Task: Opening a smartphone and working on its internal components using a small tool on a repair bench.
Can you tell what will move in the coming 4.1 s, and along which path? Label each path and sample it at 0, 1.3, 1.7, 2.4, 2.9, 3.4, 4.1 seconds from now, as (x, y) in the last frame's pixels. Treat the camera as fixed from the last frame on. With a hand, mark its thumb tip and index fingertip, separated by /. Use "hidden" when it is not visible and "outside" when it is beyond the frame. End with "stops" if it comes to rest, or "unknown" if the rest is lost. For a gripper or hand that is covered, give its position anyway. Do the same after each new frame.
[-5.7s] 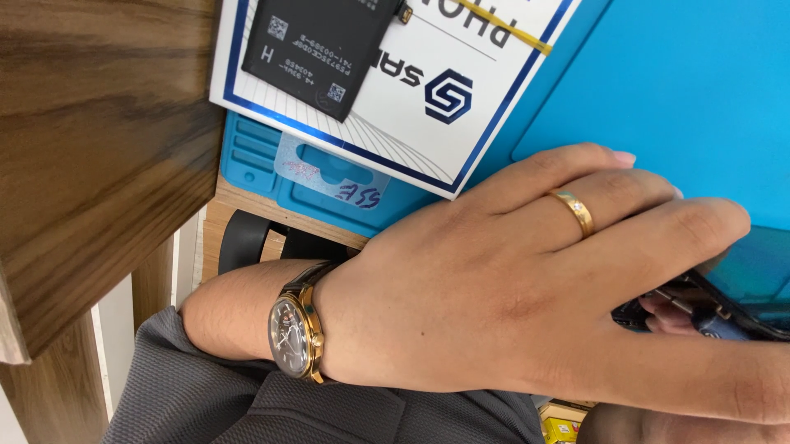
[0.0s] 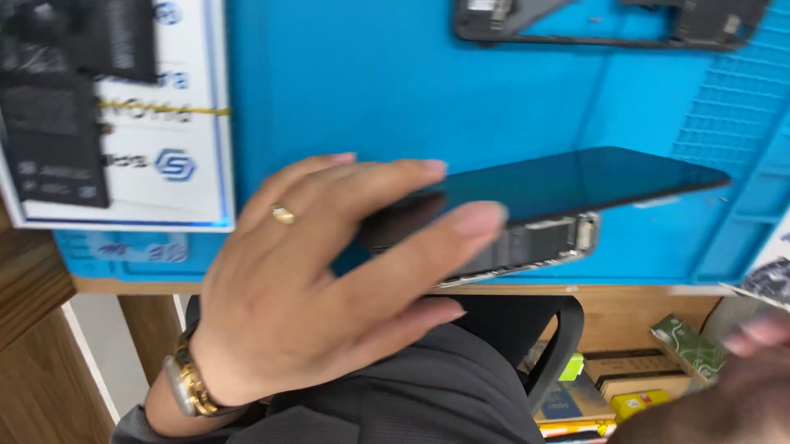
opened black smartphone: (525, 216) (555, 205) (556, 199) (549, 198) (547, 198) (548, 199) (568, 195)
small blue screwdriver: hidden outside (707, 292) (731, 254) (731, 252) (723, 251) (755, 278)
left hand: (460, 291)/(471, 215) (494, 331)/(474, 196) (498, 330)/(474, 194) (497, 330)/(465, 193) (498, 332)/(467, 195) (498, 332)/(469, 196) (501, 332)/(492, 201)
right hand: outside/(774, 305) outside (660, 298)/(698, 289) (695, 272)/(709, 254) (692, 272)/(713, 256) (687, 269)/(703, 253) (741, 324)/(730, 292)

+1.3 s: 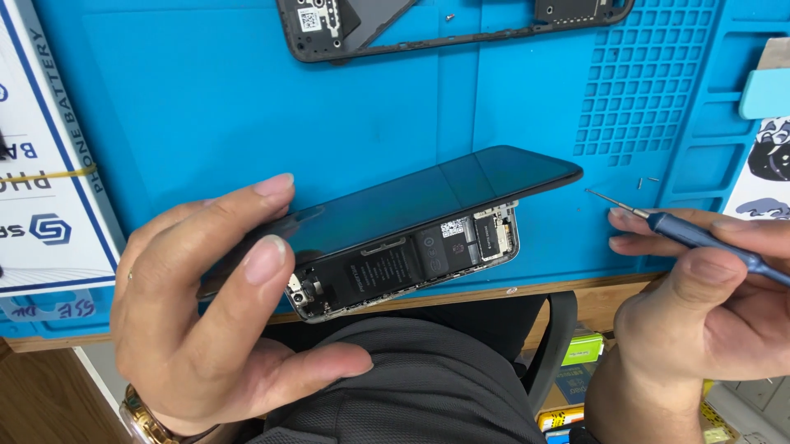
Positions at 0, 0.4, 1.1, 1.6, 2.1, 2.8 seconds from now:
opened black smartphone: (401, 237) (395, 232) (389, 232) (391, 231) (393, 232) (381, 235)
small blue screwdriver: (701, 239) (616, 294) (626, 255) (627, 253) (622, 251) (652, 278)
left hand: (361, 369)/(282, 249) (358, 369)/(283, 247) (354, 371)/(282, 244) (357, 371)/(292, 244) (357, 371)/(294, 244) (338, 379)/(307, 250)
right hand: (712, 255)/(724, 223) (575, 302)/(604, 291) (595, 276)/(608, 256) (592, 277)/(612, 257) (590, 272)/(604, 254) (636, 330)/(635, 293)

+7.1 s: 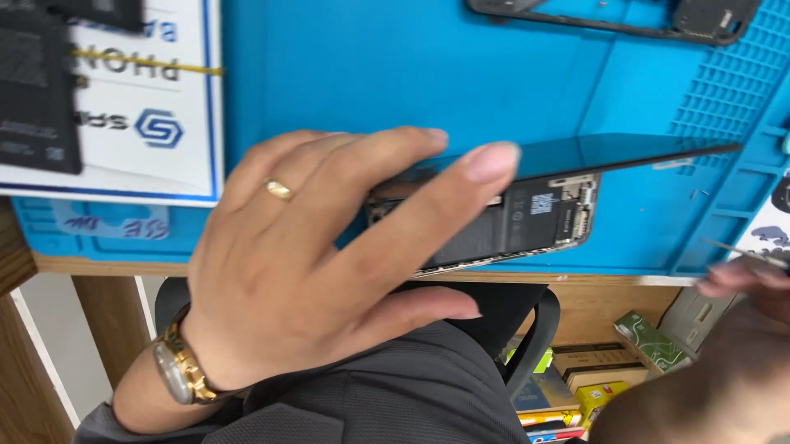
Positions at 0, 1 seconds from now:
opened black smartphone: (518, 203) (537, 193)
small blue screwdriver: (768, 259) (768, 241)
left hand: (481, 316)/(484, 167) (479, 321)/(451, 163)
right hand: outside/(736, 266) outside/(780, 227)

